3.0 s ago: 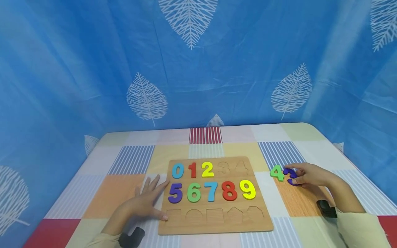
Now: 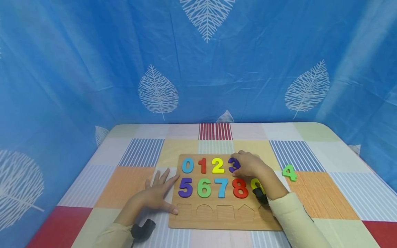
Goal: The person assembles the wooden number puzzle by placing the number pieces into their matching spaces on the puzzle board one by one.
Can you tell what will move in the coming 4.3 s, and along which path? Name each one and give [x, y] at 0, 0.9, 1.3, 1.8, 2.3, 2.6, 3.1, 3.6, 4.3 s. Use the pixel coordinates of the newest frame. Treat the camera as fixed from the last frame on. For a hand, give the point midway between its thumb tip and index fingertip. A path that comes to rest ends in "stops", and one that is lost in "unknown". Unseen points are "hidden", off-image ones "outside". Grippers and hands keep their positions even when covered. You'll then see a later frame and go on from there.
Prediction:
green wooden number 4: [290, 173] [290, 173] [290, 173] [290, 173] [290, 171] [290, 171] [276, 166] [258, 161] [252, 163]
right hand: [233, 166] [248, 166] [262, 170] [289, 170] [292, 173] [290, 173] [276, 168] [259, 163] [252, 166]

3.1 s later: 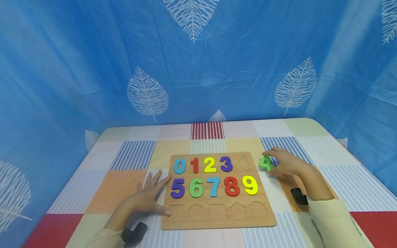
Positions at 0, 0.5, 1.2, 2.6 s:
green wooden number 4: [266, 163] [248, 160] [243, 162] [245, 165]
right hand: [266, 165] [249, 161] [243, 165] [246, 166]

